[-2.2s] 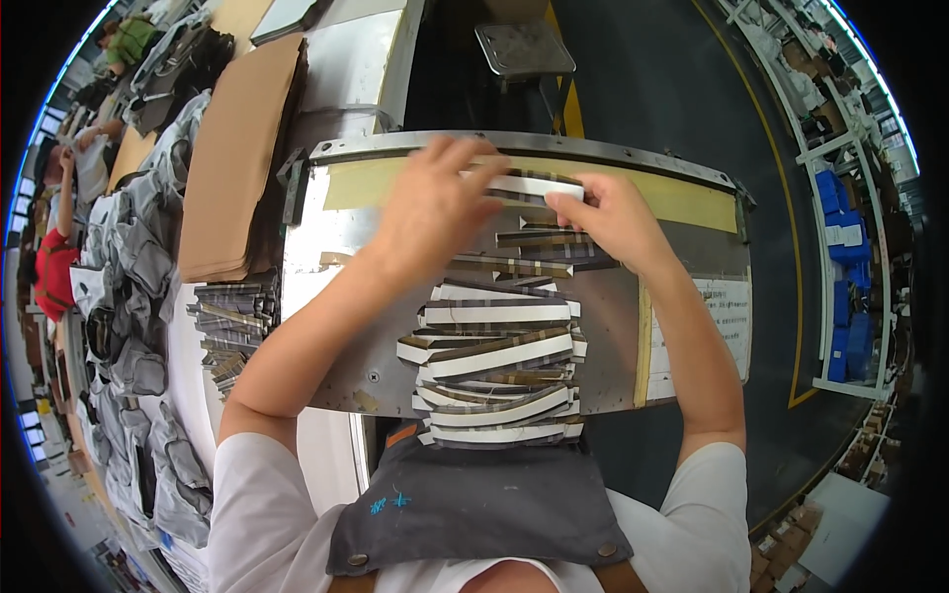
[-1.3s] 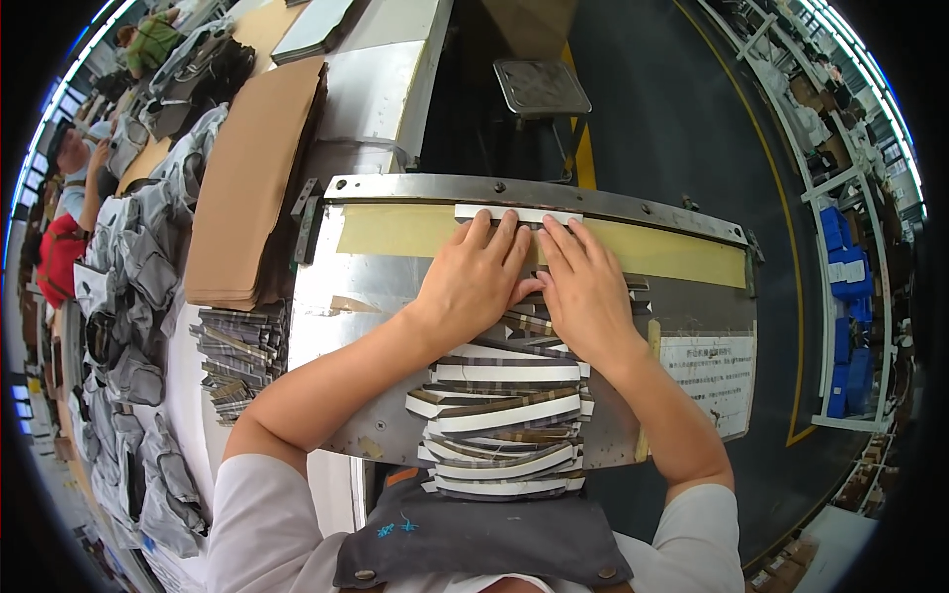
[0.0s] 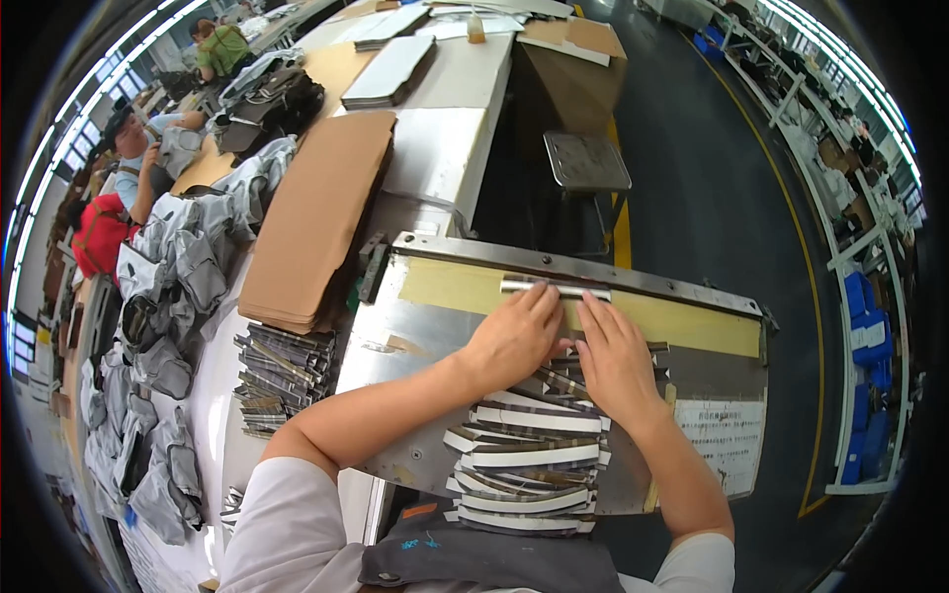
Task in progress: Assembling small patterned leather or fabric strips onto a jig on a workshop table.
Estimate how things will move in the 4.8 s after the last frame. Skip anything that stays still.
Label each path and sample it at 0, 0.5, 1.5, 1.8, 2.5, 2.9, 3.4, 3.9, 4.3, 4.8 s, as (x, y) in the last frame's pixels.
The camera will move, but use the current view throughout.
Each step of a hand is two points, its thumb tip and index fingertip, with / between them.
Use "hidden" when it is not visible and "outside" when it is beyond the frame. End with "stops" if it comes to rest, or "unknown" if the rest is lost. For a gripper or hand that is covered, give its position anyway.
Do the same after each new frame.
dark plaid strip with white backing: (555, 289) (557, 279) (559, 283) (589, 309) (592, 321) stops
folded olive plaid strip: hidden hidden hidden (615, 343) (603, 345) (589, 375) (591, 387) (587, 350) (577, 352) (622, 299)
left hand: (561, 341)/(558, 304) (561, 348)/(558, 299) (544, 331)/(537, 287) (545, 340)/(554, 321) (568, 341)/(568, 321) (566, 325)/(565, 360) (563, 322)/(581, 339) (545, 289)/(542, 320) (571, 333)/(571, 345) (547, 294)/(556, 307)
right hand: (580, 347)/(581, 306) (579, 339)/(578, 301) (603, 334)/(598, 302) (637, 351)/(636, 327) (616, 366)/(617, 353) (579, 371)/(581, 376) (575, 365)/(567, 391) (601, 357)/(573, 369) (595, 363)/(576, 365) (636, 331)/(616, 319)

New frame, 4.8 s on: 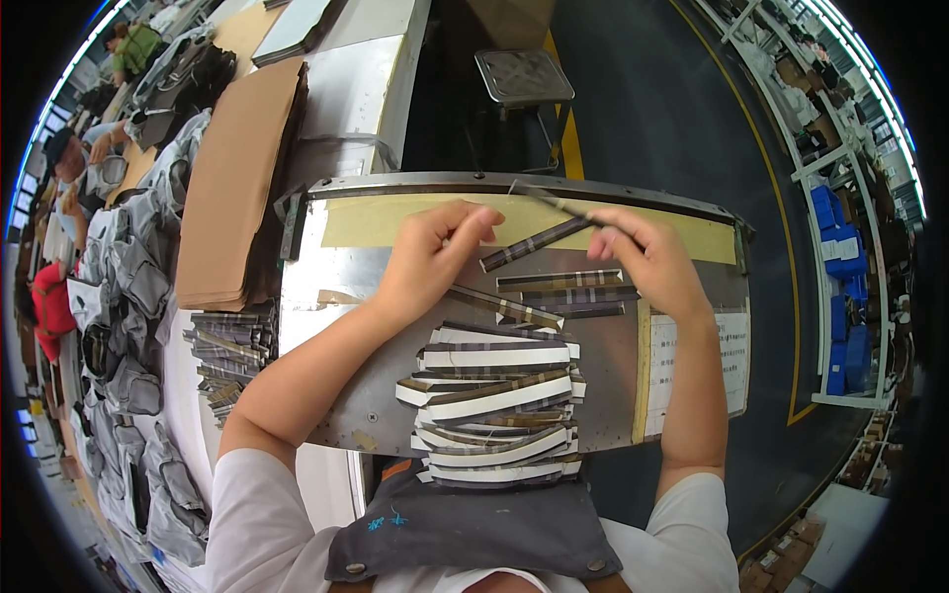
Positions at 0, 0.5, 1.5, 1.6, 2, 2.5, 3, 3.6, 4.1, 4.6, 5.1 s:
dark plaid strip with white backing: (537, 242) (522, 281) hidden hidden hidden hidden hidden hidden hidden hidden hidden
bunch of folded plaid strips: (555, 296) (526, 297) (648, 317) stops
gray plaid strip with white backing: hidden hidden (507, 345) (507, 345) (507, 346) (519, 346) (520, 345) (500, 218) (498, 201) (498, 202) (498, 210)
left hand: (487, 217)/(501, 230) (483, 301)/(492, 280) (478, 395)/(494, 367) (480, 396)/(496, 367) (487, 401)/(501, 372) (517, 392)/(523, 374) (502, 375)/(509, 357) (486, 250)/(495, 229) (508, 253)/(501, 211) (505, 253)/(504, 214) (508, 266)/(502, 224)
right hand: (596, 246)/(572, 235) (554, 302)/(527, 264) (535, 397)/(525, 366) (536, 398)/(524, 366) (549, 392)/(525, 362) (538, 385)/(532, 345) (533, 382)/(535, 339) (524, 279)/(523, 227) (522, 265)/(521, 219) stops

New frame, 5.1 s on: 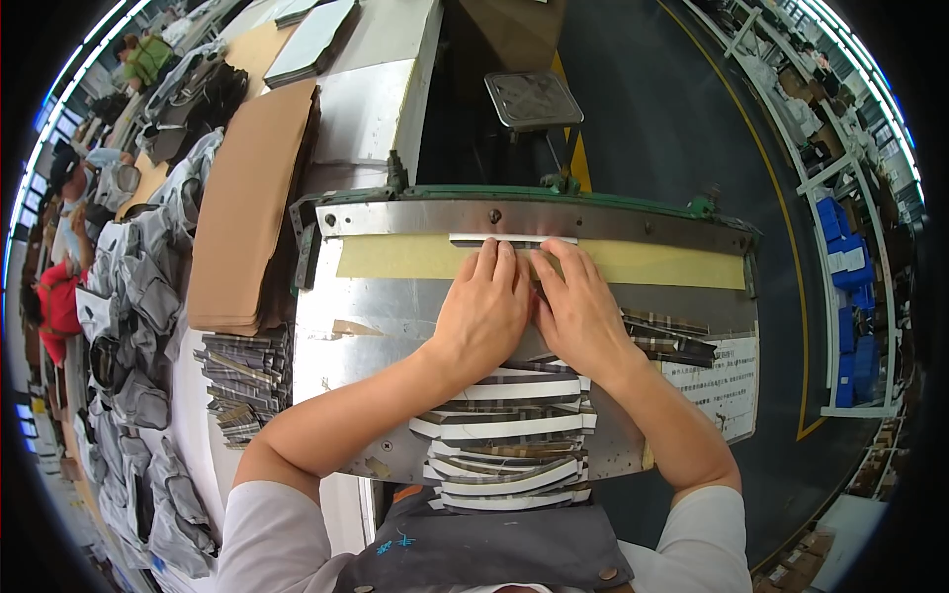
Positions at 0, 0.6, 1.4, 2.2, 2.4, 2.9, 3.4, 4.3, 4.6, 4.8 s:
gray plaid strip with white backing: (513, 240) (524, 256) (510, 239) (574, 321) (574, 321) (574, 321) hidden hidden hidden hidden
brown plaid strip with white backing: hidden hidden hidden (556, 389) (545, 313) (525, 245) (518, 231) (508, 261) (518, 260) (507, 235)
olive plaid strip with white backing: hidden hidden hidden hidden (491, 370) (469, 341) stops
left hand: (522, 296)/(517, 254) (520, 310)/(519, 289) (532, 302)/(520, 255) (543, 398)/(556, 373) (548, 340)/(549, 324) (469, 264)/(459, 233) (527, 287)/(518, 243) (526, 300)/(527, 265) (504, 303)/(509, 290) (512, 285)/(517, 254)
right hand: (540, 299)/(539, 253) (557, 301)/(541, 253) (549, 299)/(537, 253) (571, 408)/(560, 370) (556, 319)/(550, 324) (566, 235)/(562, 253) (541, 286)/(534, 245) (559, 294)/(547, 252) (553, 301)/(532, 254) (550, 297)/(538, 250)

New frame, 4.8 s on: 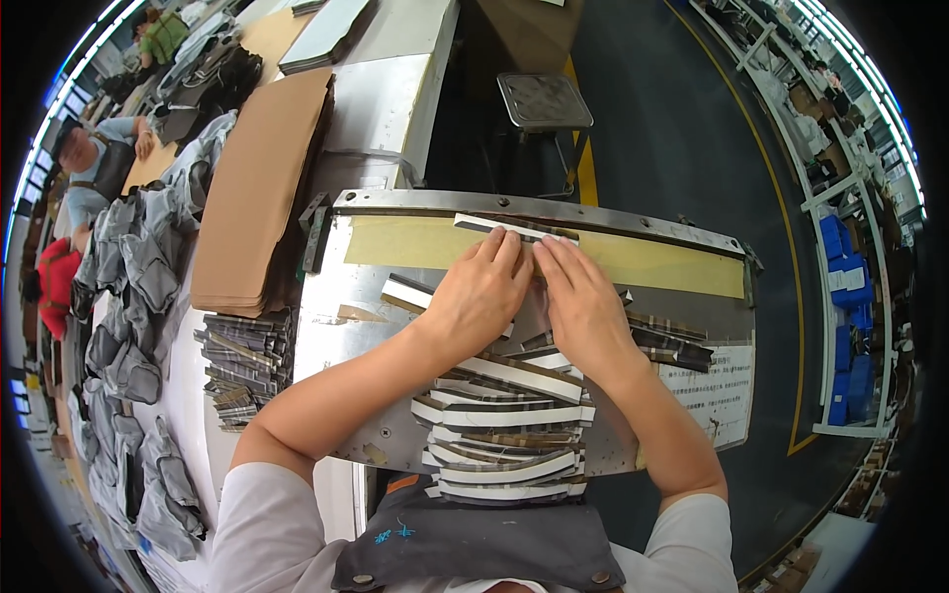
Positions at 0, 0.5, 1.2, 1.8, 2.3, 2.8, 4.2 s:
brown plaid strip with white backing: (515, 231) (517, 230) (533, 327) (533, 327) hidden hidden hidden
olive plaid strip with white backing: (445, 308) (445, 308) (465, 228) (509, 226) (507, 234) (523, 255) (632, 285)
left hand: (516, 281)/(523, 250) (533, 291)/(527, 249) (504, 286)/(500, 245) (530, 286)/(521, 235) (533, 297)/(525, 248) (521, 308)/(513, 289) (498, 380)/(500, 352)
right hand: (554, 294)/(544, 247) (556, 292)/(540, 246) (571, 313)/(544, 286) (558, 290)/(544, 245) (556, 291)/(546, 248) (558, 298)/(537, 251) (537, 353)/(518, 323)

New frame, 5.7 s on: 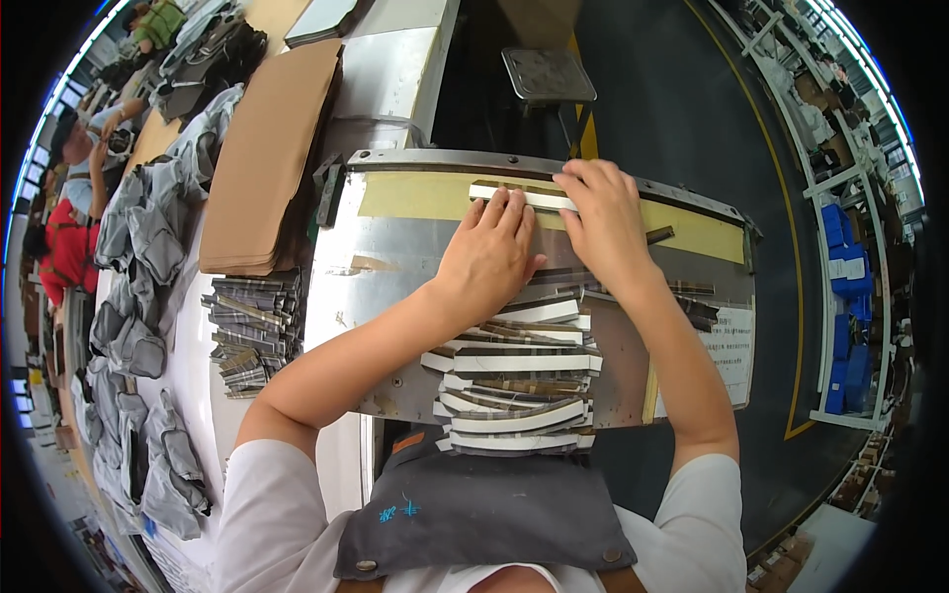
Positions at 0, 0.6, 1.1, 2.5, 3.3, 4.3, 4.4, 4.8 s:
tan plaid strip with white backing: (526, 197) (525, 188) (524, 196) (520, 194) (625, 252) stops
dark-edged strip with white backing: hidden hidden hidden hidden hidden (541, 409) (533, 401) (541, 363)
left hand: (536, 257)/(524, 206) (543, 252)/(527, 200) (541, 258)/(529, 208) (535, 259)/(527, 209) (515, 395)/(531, 355) (501, 421)/(525, 397) (494, 421)/(517, 387) (523, 379)/(524, 361)
right hand: (561, 202)/(562, 177) (552, 249)/(545, 207) (552, 248)/(548, 211) (555, 253)/(544, 211) (579, 371)/(565, 336) (553, 430)/(540, 383) (554, 423)/(544, 379) (544, 400)/(544, 374)

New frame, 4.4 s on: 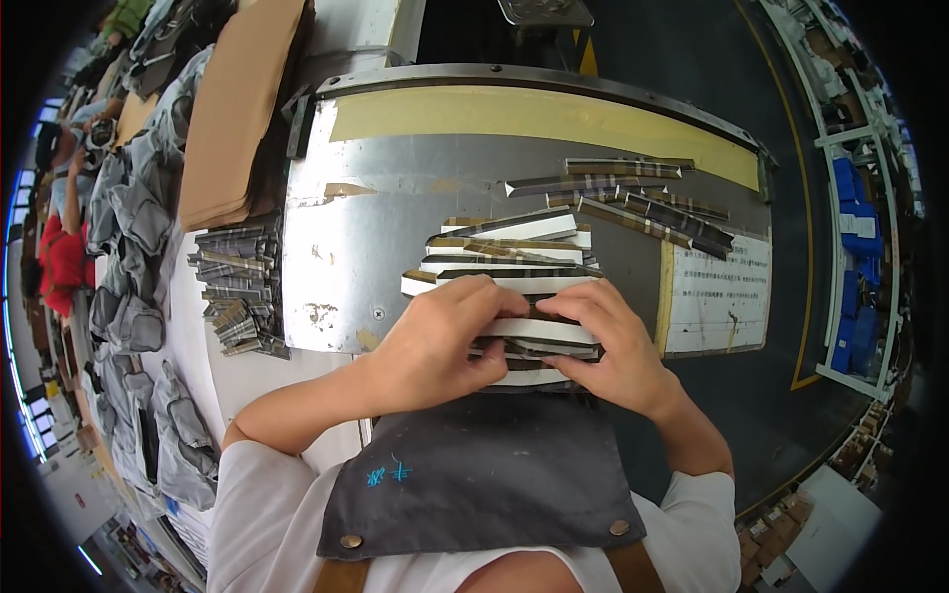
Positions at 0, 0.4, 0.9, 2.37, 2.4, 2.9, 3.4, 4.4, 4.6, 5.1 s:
dark-edged strip with white backing: (531, 331) (538, 288) (561, 175) (500, 91) (509, 98) (514, 101) (509, 102) (507, 127) (509, 125) (514, 100)
plaid-edged strip with white backing: hidden hidden (546, 200) (559, 266) (548, 264) stops
left hand: (488, 354)/(512, 315) (517, 305)/(517, 285) (526, 224)/(549, 177) (554, 261)/(541, 224) (565, 246)/(553, 207) (537, 174)/(526, 119) (529, 164)/(520, 113) (532, 182)/(528, 159) (493, 172)/(502, 153) (509, 159)/(519, 118)
right hand: (556, 356)/(542, 306) (543, 330)/(542, 301) (561, 203)/(552, 161) (562, 86)/(551, 67) (557, 89)/(547, 73) (546, 150)/(537, 117) (548, 163)/(538, 119) (550, 161)/(529, 126) (556, 171)/(535, 128) (548, 163)/(539, 123)

